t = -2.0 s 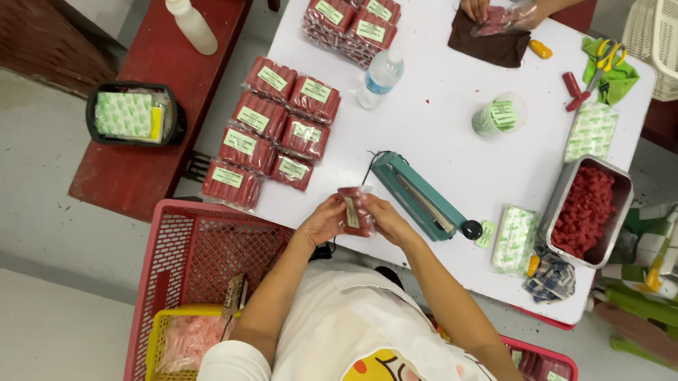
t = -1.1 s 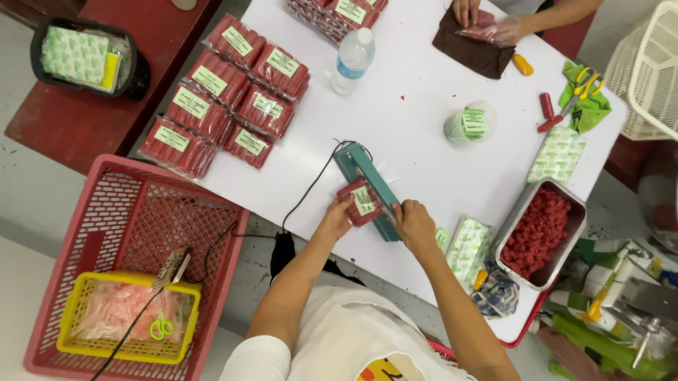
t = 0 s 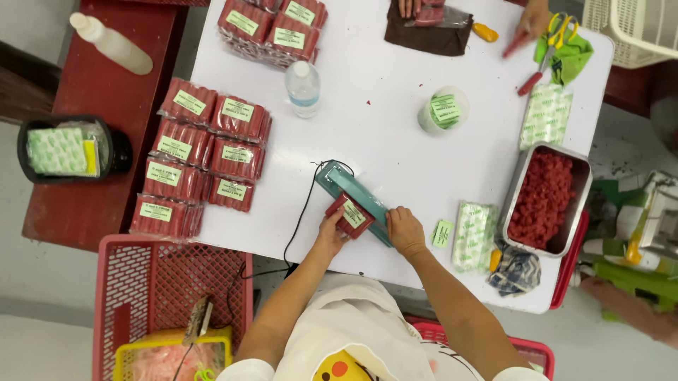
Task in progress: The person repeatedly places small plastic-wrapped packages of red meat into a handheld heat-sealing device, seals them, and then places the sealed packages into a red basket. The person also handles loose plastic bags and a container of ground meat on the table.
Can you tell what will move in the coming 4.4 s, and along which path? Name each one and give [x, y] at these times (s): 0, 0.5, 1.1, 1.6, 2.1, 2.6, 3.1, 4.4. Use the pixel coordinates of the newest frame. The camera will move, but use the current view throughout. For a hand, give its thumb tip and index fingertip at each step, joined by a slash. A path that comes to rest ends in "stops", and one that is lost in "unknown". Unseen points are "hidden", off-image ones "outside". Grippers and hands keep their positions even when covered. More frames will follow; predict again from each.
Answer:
labeled red sausage package: [350, 215] [334, 237] [319, 231] stops
small green paper label: [442, 233] [442, 233] [442, 233] [446, 228] [438, 207] [442, 106] stops
left hand: [345, 204]/[339, 206] [334, 237]/[333, 225] [316, 228]/[314, 220] [326, 269]/[331, 258] [349, 267]/[350, 262] [313, 291]/[316, 288] [307, 274]/[308, 273] [252, 232]/[251, 228]
right hand: [387, 214]/[390, 215] [385, 215]/[391, 211] [392, 257]/[390, 254] [430, 228]/[446, 231] [426, 212]/[432, 213] [451, 113]/[465, 106] [477, 258]/[488, 266] [368, 269]/[367, 265]

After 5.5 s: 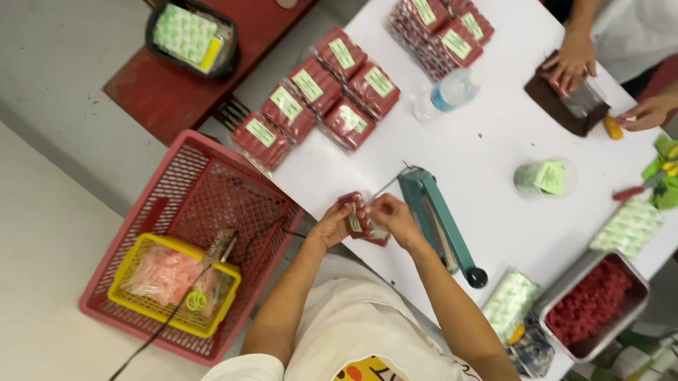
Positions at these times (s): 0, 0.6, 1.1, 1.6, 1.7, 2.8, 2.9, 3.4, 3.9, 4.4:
teal heat sealer: [436, 222] [426, 223] [421, 222] [421, 218] [420, 218] [428, 216] stops
labeled red sausage package: [356, 215] [416, 247] [418, 231] [421, 229] [423, 229] [410, 255] [393, 253] [375, 260] outside outside
left hand: [357, 204]/[357, 197] [422, 235]/[414, 228] [422, 218]/[414, 215] [421, 215]/[414, 212] [422, 215]/[415, 212] [408, 255]/[408, 241] [396, 235]/[397, 237] [381, 252]/[375, 249] outside/[415, 367] outside
right hand: [367, 212]/[374, 209] [448, 240]/[455, 244] [445, 242]/[446, 247] [444, 240]/[444, 245] [444, 239]/[444, 244] [409, 247]/[416, 237] [387, 252]/[400, 238] [380, 293]/[373, 289] [404, 373]/[403, 372] outside

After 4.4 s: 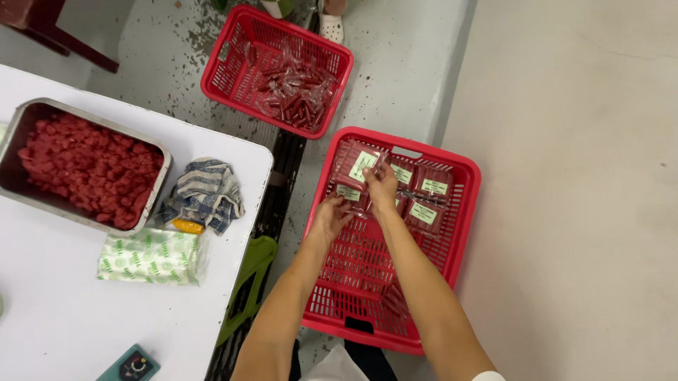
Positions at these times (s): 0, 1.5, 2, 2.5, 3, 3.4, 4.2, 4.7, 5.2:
labeled red sausage package: [361, 166] [390, 166] [379, 267] [349, 229] [348, 232] [352, 234] [346, 227] [342, 232] [342, 232]
stack of red sausage packages: hidden [364, 167] [359, 252] hidden hidden hidden hidden hidden hidden
left hand: [341, 196]/[334, 191] [363, 180]/[351, 181] [343, 249]/[347, 250] [329, 229]/[324, 230] [331, 226]/[320, 235] [343, 234]/[325, 228] [339, 220]/[331, 233] [309, 296]/[312, 286] outside
right hand: [364, 168]/[379, 160] [387, 157]/[380, 160] [387, 262]/[380, 254] [361, 237]/[359, 239] [364, 226]/[376, 226] [368, 230]/[380, 228] [354, 218]/[365, 221] [359, 237]/[371, 237] [278, 289]/[280, 283]

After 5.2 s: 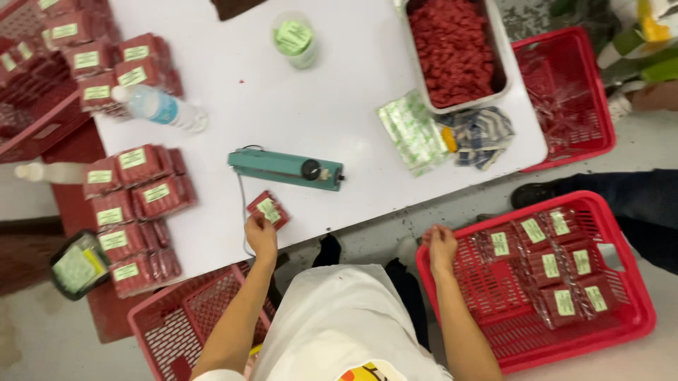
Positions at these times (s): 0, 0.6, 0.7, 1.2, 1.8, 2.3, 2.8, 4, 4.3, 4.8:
labeled red sausage package: [268, 211] [288, 202] [289, 199] [280, 202] [235, 215] [237, 217] [240, 218] [234, 228] stops
green-printed pack of plastic bags: [413, 131] [413, 131] [413, 131] [413, 131] [413, 131] [412, 125] [434, 208] [457, 316] [463, 321] hidden
left hand: [266, 222]/[263, 217] [289, 208]/[268, 193] [301, 214]/[287, 187] [292, 217]/[298, 207] [256, 241]/[258, 219] [266, 248]/[265, 231] [267, 249]/[267, 233] [282, 255]/[279, 244] [294, 260]/[294, 252] [272, 256]/[274, 249]
right hand: [433, 227]/[434, 224] [318, 223]/[319, 213] [323, 221]/[325, 212] [351, 210]/[351, 202] [435, 158]/[435, 156] [427, 154]/[428, 155] [470, 239]/[471, 240] [470, 339]/[469, 345] [453, 363]/[457, 352] [453, 254]/[457, 253]

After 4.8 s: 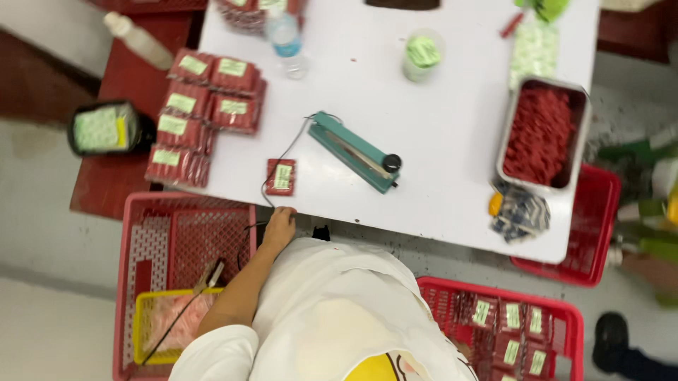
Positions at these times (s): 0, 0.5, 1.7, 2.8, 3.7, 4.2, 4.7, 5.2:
labeled red sausage package: [233, 73] [233, 73] [311, 171] [340, 174] [360, 199] [356, 191] [346, 164] [344, 167]
left hand: [292, 218]/[296, 212] [274, 204]/[275, 196] [313, 167]/[317, 165] [337, 165]/[337, 167] [362, 193]/[364, 190] [353, 183]/[352, 182] [343, 154]/[340, 155] [334, 155]/[335, 161]
right hand: [431, 301]/[434, 302] [307, 149]/[307, 147] [333, 159]/[339, 154] [370, 167]/[381, 158] [386, 179]/[383, 185] [410, 146]/[413, 145] [374, 164]/[384, 163] [379, 165]/[383, 169]

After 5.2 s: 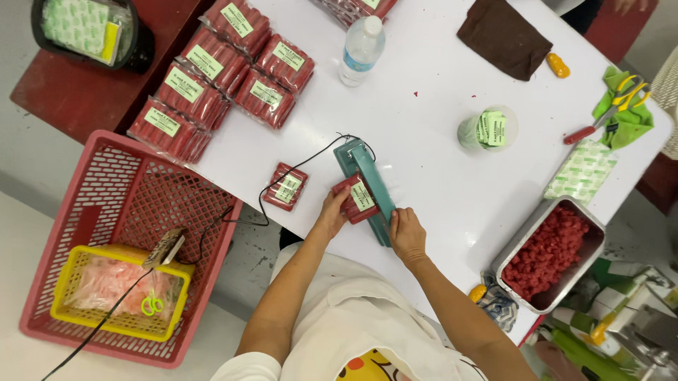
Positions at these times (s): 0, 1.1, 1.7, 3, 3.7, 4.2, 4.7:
labeled red sausage package: [357, 198] [342, 213] [280, 181] stops
labeled red sausage package: [265, 98] [265, 98] [265, 98] [335, 214] [360, 199] [360, 198] [347, 206]
left hand: [352, 182]/[348, 183] [345, 209]/[343, 199] [288, 185]/[276, 178] [336, 208]/[332, 201] [360, 189]/[354, 185] [359, 186]/[355, 185] [348, 199]/[343, 195]
right hand: [393, 213]/[395, 216] [395, 211]/[401, 201] [299, 152]/[301, 140] [383, 201]/[392, 190] [386, 211]/[395, 204] [386, 210]/[395, 204] [391, 209]/[406, 208]

